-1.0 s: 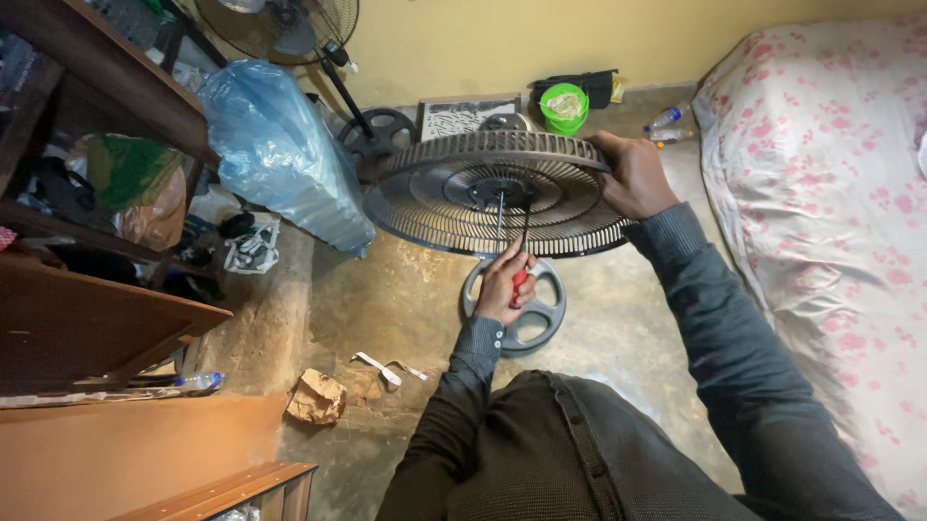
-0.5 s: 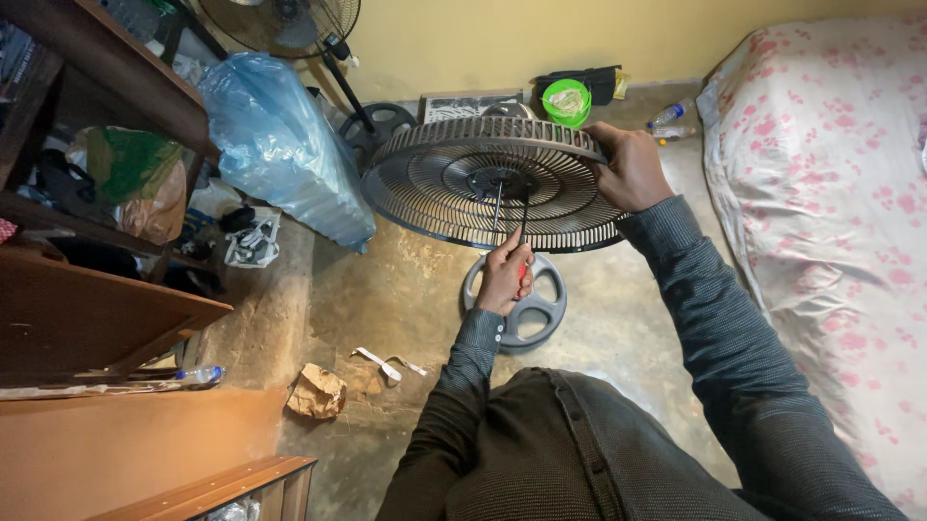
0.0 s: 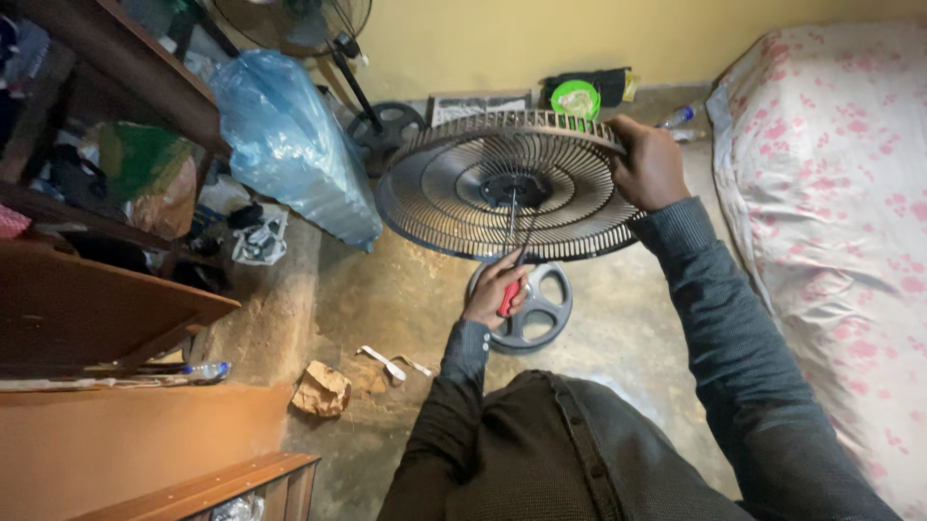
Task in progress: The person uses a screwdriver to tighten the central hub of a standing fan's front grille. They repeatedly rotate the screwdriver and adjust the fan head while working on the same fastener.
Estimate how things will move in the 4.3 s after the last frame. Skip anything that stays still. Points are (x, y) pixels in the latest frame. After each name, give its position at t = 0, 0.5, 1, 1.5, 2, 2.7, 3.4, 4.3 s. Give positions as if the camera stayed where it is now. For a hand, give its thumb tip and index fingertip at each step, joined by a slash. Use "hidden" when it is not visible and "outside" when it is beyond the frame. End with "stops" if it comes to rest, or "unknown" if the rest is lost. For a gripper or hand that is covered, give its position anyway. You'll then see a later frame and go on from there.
standing fan with round black grille: (513, 188) (521, 185) (522, 186) (520, 185) (519, 186) (519, 176) (517, 184) (535, 183)
red-handled screwdriver: (516, 274) (511, 263) (512, 264) (510, 264) (509, 262) (513, 233) (509, 263) (519, 263)
left hand: (521, 269)/(525, 247) (515, 261)/(516, 241) (515, 260)/(517, 240) (518, 264)/(512, 239) (503, 254)/(516, 237) (518, 248)/(517, 230) (512, 260)/(517, 236) (523, 258)/(530, 245)
right hand: (603, 143)/(605, 131) (619, 145)/(616, 131) (621, 146)/(618, 129) (621, 146)/(616, 129) (614, 144)/(614, 129) (611, 143)/(612, 131) (619, 154)/(613, 134) (526, 287)/(523, 302)

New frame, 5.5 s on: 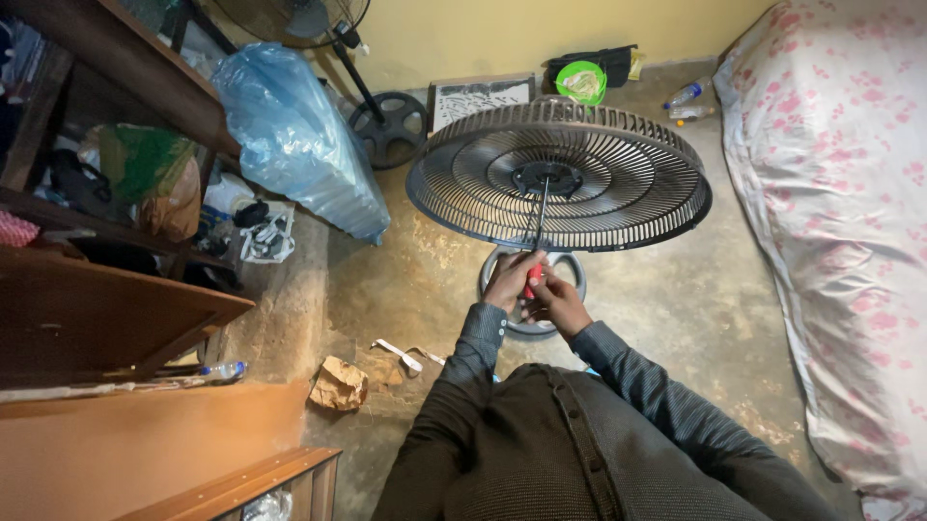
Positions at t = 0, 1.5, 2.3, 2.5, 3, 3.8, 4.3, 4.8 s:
red-handled screwdriver: (536, 258) (532, 248) (526, 247) (524, 245) (522, 249) (466, 378) (416, 332) (271, 408)
left hand: (538, 255)/(543, 265) (525, 250)/(537, 264) (524, 241)/(531, 258) (525, 243)/(530, 262) (518, 248)/(528, 263) (478, 377)/(479, 391) (429, 343)/(432, 347) (265, 398)/(282, 400)
right hand: (536, 283)/(527, 285) (538, 200)/(533, 208) (524, 201)/(520, 223) (525, 202)/(521, 225) (522, 204)/(517, 226) (535, 206)/(535, 224) (472, 299)/(468, 303) (419, 359)/(420, 366)

